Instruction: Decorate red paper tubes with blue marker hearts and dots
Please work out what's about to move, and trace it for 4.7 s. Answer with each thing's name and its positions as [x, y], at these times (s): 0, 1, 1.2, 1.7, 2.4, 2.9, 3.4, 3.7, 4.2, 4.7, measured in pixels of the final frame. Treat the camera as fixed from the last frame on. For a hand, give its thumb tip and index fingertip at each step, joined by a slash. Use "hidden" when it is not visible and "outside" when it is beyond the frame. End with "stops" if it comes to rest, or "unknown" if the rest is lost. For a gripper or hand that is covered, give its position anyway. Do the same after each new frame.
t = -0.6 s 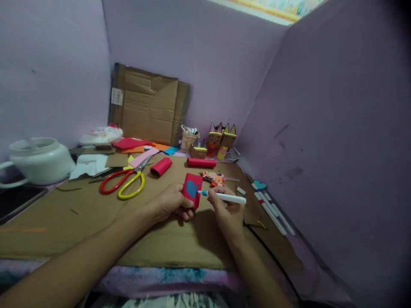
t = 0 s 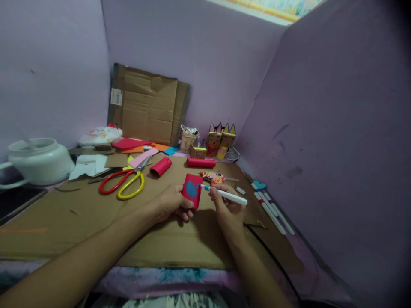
right hand: [211, 188]/[211, 189] [219, 187]/[216, 189] [218, 186]/[215, 190] [213, 188]/[211, 190] [210, 190]/[209, 194] [208, 193]/[208, 198] [210, 189]/[209, 194] [212, 188]/[211, 189] [210, 191]/[209, 196] [208, 191]/[207, 196]

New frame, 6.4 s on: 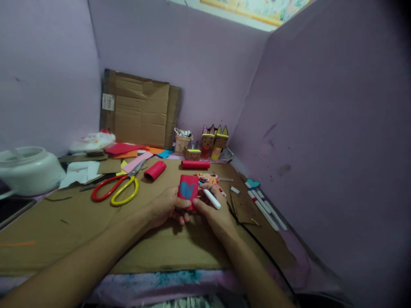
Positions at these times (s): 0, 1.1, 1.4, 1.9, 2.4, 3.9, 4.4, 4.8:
white marker with blue tip: [210, 196] [220, 198] [218, 197] [217, 198] [214, 200] stops
right hand: [194, 202]/[200, 189] [209, 190]/[204, 193] [207, 192]/[202, 192] [206, 192]/[201, 193] [202, 195]/[199, 200] stops

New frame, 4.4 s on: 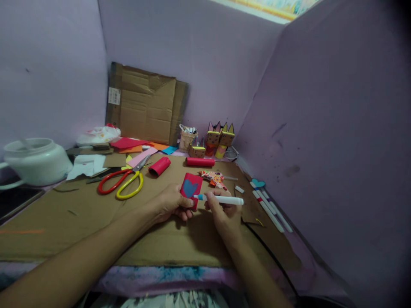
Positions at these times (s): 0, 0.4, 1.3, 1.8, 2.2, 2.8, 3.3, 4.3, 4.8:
right hand: [209, 192]/[204, 201] [208, 192]/[204, 200] [215, 187]/[211, 190] [213, 188]/[209, 191] [214, 186]/[210, 190] [211, 190]/[207, 195] [208, 192]/[205, 200] [214, 186]/[210, 191] [212, 189]/[208, 194]

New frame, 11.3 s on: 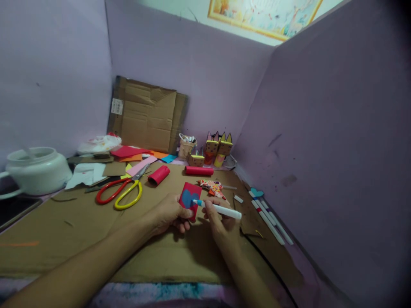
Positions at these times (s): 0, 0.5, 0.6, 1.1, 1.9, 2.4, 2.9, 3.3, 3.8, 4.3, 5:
white marker with blue tip: [218, 209] [217, 210] [220, 210] [233, 207] [216, 202] [234, 206] [225, 202] [226, 204] [221, 205] stops
left hand: [199, 215]/[194, 210] [197, 217]/[195, 210] [197, 217]/[194, 210] [198, 214]/[193, 209] [201, 218]/[202, 207] [199, 220]/[199, 211] [199, 220]/[198, 210] [198, 220]/[198, 212] [198, 221]/[198, 210] [198, 222]/[200, 209] [196, 224]/[201, 209]
right hand: [207, 202]/[202, 205] [207, 202]/[202, 207] [208, 202]/[203, 206] [221, 196]/[216, 192] [203, 206]/[206, 191] [227, 197]/[216, 203] [216, 197]/[210, 200] [217, 198]/[211, 204] [213, 199]/[207, 203] [208, 202]/[204, 198] [209, 201]/[206, 198]

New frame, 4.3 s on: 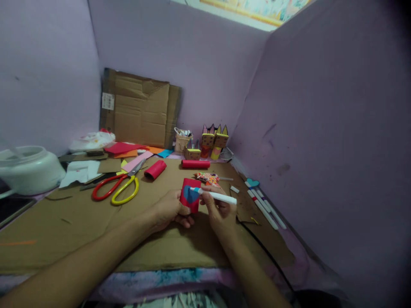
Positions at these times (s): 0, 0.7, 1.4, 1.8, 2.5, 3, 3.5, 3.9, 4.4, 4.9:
white marker with blue tip: [215, 196] [215, 196] [212, 197] [212, 197] [218, 195] [221, 195] [217, 196] [228, 195] [225, 194] [219, 195]
right hand: [204, 193]/[200, 190] [204, 192]/[201, 190] [204, 194]/[200, 196] [203, 194]/[200, 196] [209, 192]/[204, 192] [211, 191]/[206, 194] [208, 192]/[203, 194] [220, 188]/[212, 193] [219, 187]/[211, 194] [210, 189]/[206, 194]

